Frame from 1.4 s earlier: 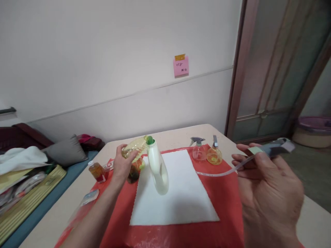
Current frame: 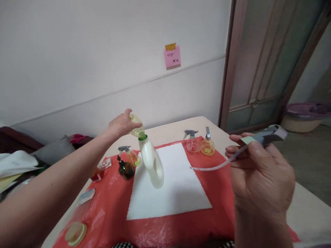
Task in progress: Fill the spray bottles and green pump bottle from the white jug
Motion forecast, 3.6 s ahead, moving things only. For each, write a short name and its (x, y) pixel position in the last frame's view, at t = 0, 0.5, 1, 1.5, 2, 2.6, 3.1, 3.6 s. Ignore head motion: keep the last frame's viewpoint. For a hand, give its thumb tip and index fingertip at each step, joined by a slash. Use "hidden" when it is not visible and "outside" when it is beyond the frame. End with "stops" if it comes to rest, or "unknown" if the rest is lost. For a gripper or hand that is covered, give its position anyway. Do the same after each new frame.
ribbed translucent yellow spray bottle body: (135, 125) (126, 139) (162, 169) (165, 175) (159, 173) (167, 173) (166, 176) (166, 176)
grey trigger spray head with dip tube: (265, 136) (247, 135) (233, 137) (208, 136) (173, 147) (184, 142) (182, 144) (181, 147)
left hand: (142, 123)/(132, 112) (124, 135)/(117, 134) (161, 184)/(156, 166) (165, 189)/(157, 168) (161, 185)/(152, 166) (153, 178)/(153, 168) (160, 184)/(156, 170) (160, 191)/(157, 170)
right hand: (246, 143)/(247, 137) (234, 140)/(233, 135) (213, 140)/(219, 134) (194, 142)/(198, 135) (166, 157)/(167, 150) (177, 151)/(176, 150) (176, 152)/(174, 151) (176, 154)/(174, 151)

